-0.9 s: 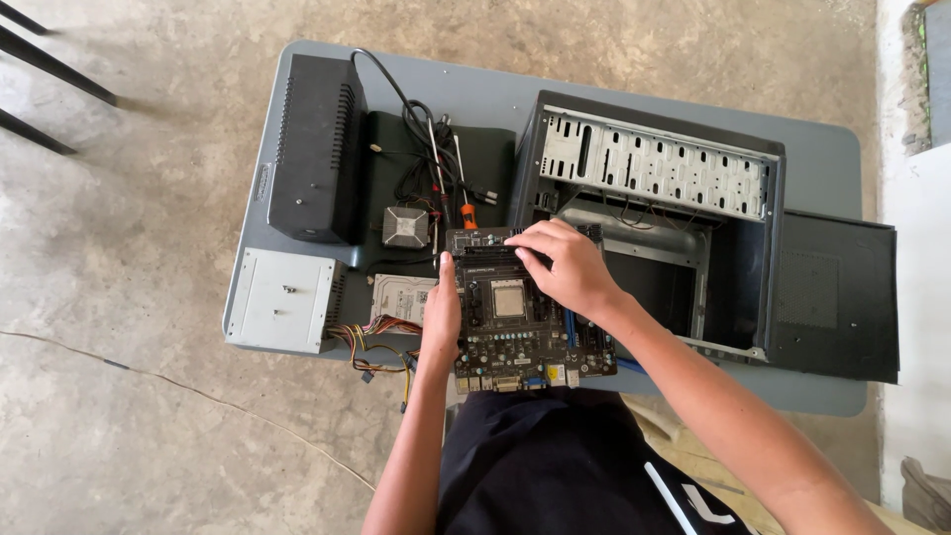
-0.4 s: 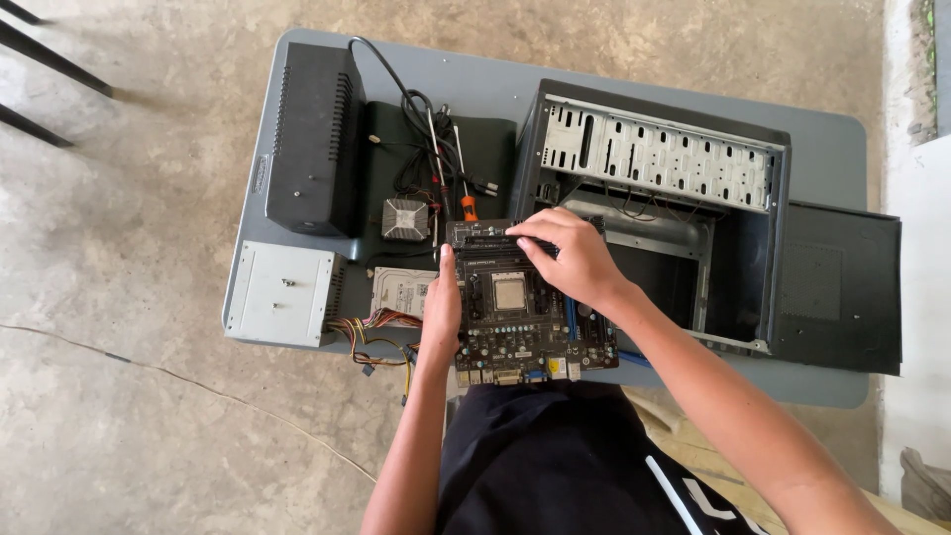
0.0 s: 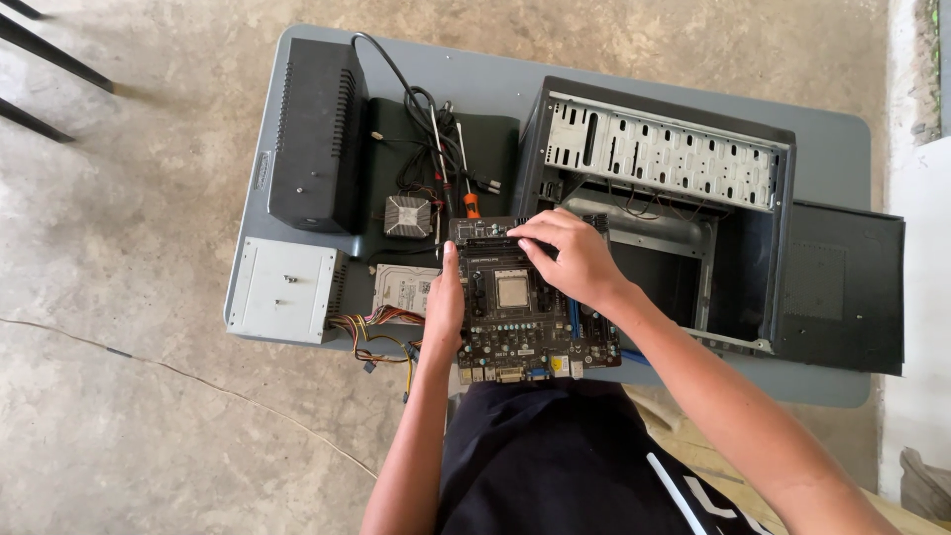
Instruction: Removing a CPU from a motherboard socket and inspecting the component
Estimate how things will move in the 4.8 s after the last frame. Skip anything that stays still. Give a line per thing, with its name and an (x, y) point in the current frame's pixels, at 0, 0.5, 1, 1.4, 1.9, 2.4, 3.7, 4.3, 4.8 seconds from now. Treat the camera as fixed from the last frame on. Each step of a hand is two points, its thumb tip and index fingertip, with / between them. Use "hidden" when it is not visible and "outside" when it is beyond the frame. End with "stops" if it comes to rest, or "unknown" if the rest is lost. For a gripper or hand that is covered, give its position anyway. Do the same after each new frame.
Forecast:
black motherboard with CPU: (533, 297) (534, 297) (537, 296) (535, 295) (533, 296) (534, 297) (531, 294) (537, 297) (681, 187)
left hand: (452, 238)/(453, 273) (476, 240)/(470, 270) (483, 231)/(471, 264) (473, 239)/(459, 262) (467, 249)/(469, 257) (470, 248)/(473, 262) (450, 241)/(445, 241) (459, 240)/(453, 238) (598, 137)/(591, 127)
right hand: (525, 240)/(512, 235) (525, 248)/(514, 240) (606, 207)/(630, 189) (569, 234)/(604, 212) (564, 236)/(601, 208) (558, 239)/(594, 209) (576, 226)/(601, 205) (585, 232)/(615, 202) (791, 148)/(802, 137)

